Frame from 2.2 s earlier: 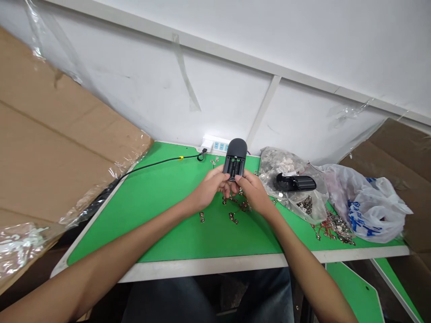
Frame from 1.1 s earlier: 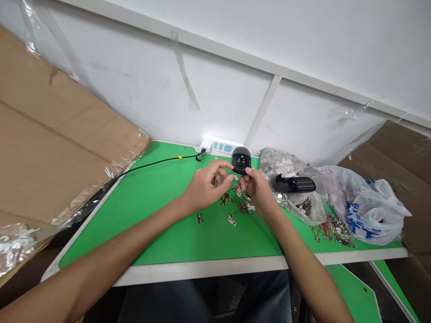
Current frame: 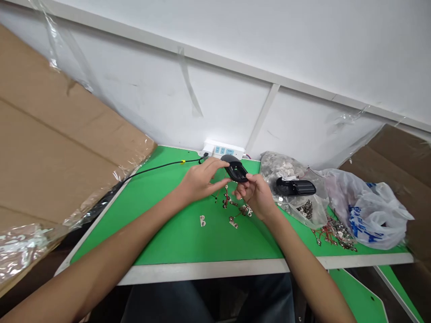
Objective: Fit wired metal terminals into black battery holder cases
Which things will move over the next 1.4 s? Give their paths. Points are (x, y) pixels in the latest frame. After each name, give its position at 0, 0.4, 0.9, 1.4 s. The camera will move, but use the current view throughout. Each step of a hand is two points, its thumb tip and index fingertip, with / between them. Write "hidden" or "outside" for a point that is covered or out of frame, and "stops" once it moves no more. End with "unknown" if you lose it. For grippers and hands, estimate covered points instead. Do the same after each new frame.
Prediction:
black battery holder case: (235, 169) (230, 174) stops

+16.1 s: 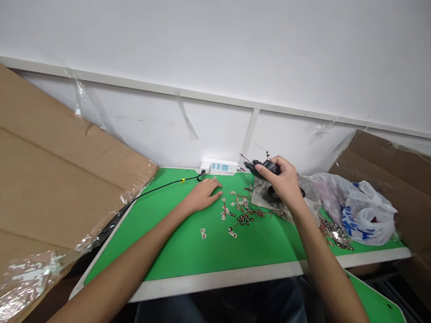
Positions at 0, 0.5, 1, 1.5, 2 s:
black battery holder case: (269, 168) (265, 175) (265, 170) (266, 171) (238, 195)
black battery holder case: (258, 171) (247, 179) (253, 172) (244, 176) (244, 176)
left hand: (222, 193)/(223, 189) (222, 194)/(222, 190) (222, 194)/(222, 190) (223, 195)/(223, 190) (225, 202)/(230, 182)
right hand: (258, 166)/(269, 172) (240, 183)/(242, 181) (260, 170)/(268, 161) (264, 174)/(279, 160) (253, 181)/(255, 175)

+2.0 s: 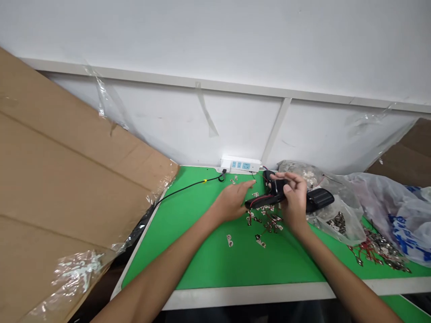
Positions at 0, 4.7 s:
black battery holder case: (267, 199) (239, 185)
left hand: (249, 204)/(255, 183) (249, 193)/(242, 176)
right hand: (286, 185)/(287, 177) (313, 140)/(304, 137)

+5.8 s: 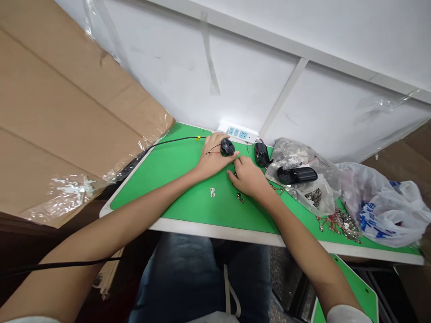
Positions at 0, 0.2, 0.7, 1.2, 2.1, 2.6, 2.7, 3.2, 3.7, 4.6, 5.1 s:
metal terminal with red wire: hidden hidden (236, 177) (223, 181) (240, 152) (244, 148) (244, 148) (242, 146) (247, 141) (238, 149) (238, 149)
left hand: (237, 154)/(233, 139) (238, 154)/(233, 139) (238, 151)/(232, 141) (238, 150)/(231, 143) (236, 143)/(225, 147) (235, 145)/(224, 148) (231, 140)/(227, 145) (225, 139)/(237, 149) (239, 146)/(234, 147) stops
right hand: (228, 171)/(231, 164) (230, 174)/(230, 166) (241, 172)/(237, 173) (230, 178)/(227, 180) (237, 156)/(237, 153) (247, 145)/(248, 148) (247, 145)/(248, 148) (246, 144)/(246, 145) (252, 141)/(251, 142) (240, 150)/(243, 149) (240, 151)/(241, 151)

